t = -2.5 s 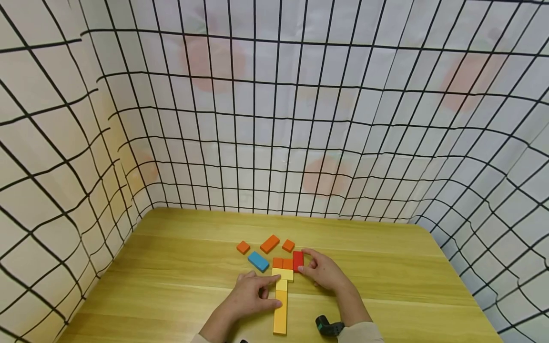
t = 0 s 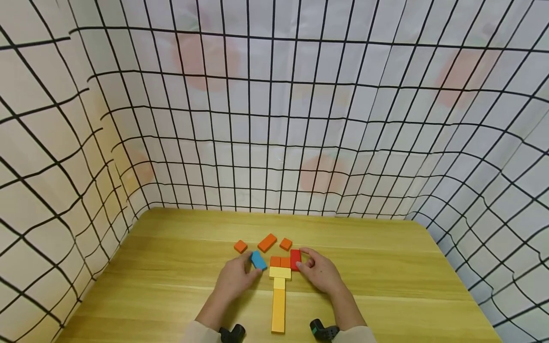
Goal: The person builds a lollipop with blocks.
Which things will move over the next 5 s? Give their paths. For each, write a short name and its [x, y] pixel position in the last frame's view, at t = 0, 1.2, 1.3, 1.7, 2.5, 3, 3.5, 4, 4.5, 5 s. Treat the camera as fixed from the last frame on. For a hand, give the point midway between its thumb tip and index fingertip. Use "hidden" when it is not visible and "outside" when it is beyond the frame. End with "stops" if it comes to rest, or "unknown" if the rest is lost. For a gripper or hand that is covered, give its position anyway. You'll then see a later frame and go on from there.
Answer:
left hand: [261, 259] [269, 257] [269, 256] [270, 256] [270, 256] [270, 256] [270, 257] [259, 250] [244, 247] [244, 250]

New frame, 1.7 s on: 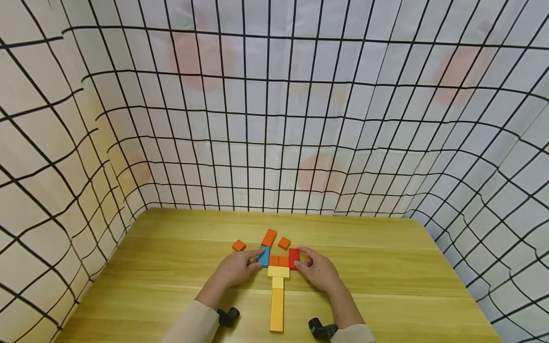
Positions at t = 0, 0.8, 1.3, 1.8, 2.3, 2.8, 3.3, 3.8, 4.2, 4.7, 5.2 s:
small orange square block: [238, 245] [238, 245] [238, 245] [238, 245] [238, 245] [239, 245] [240, 246] [244, 245] [254, 243] [270, 248] [274, 248]
left hand: [268, 256] [268, 256] [268, 255] [268, 256] [257, 249] [242, 247] [242, 249] [247, 248] [257, 247] [272, 249] [276, 249]

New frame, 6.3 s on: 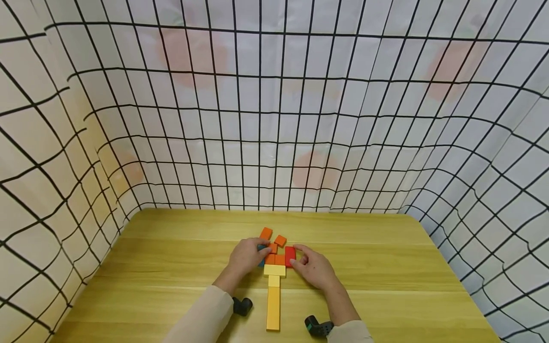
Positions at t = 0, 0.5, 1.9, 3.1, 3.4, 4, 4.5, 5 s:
left hand: [275, 246] [275, 246] [287, 239] [280, 236] [280, 237] [281, 239] [284, 247] [283, 248]

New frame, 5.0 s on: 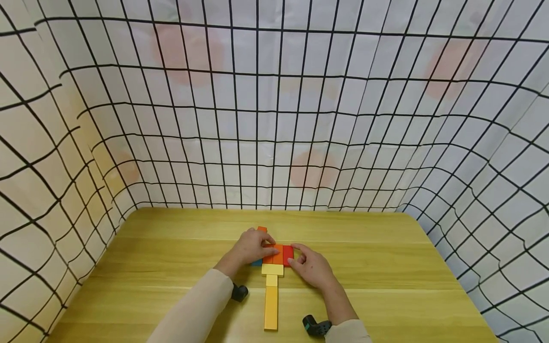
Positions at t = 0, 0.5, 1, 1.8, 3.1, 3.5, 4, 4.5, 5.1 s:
left hand: [281, 247] [271, 243] [259, 251] [260, 252] [264, 237] [261, 233] [258, 234] [256, 236] [261, 235]

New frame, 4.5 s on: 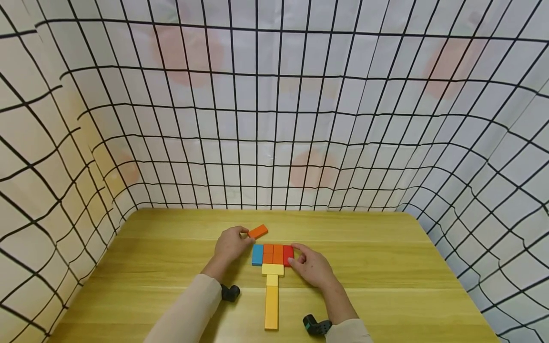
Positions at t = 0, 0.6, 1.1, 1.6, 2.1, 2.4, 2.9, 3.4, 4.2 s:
orange rectangular block: [258, 232] [264, 232] [271, 237] stops
left hand: [256, 236] [261, 235] [268, 236] [269, 236] [270, 236] [270, 237] [270, 237] [268, 235] [263, 237]

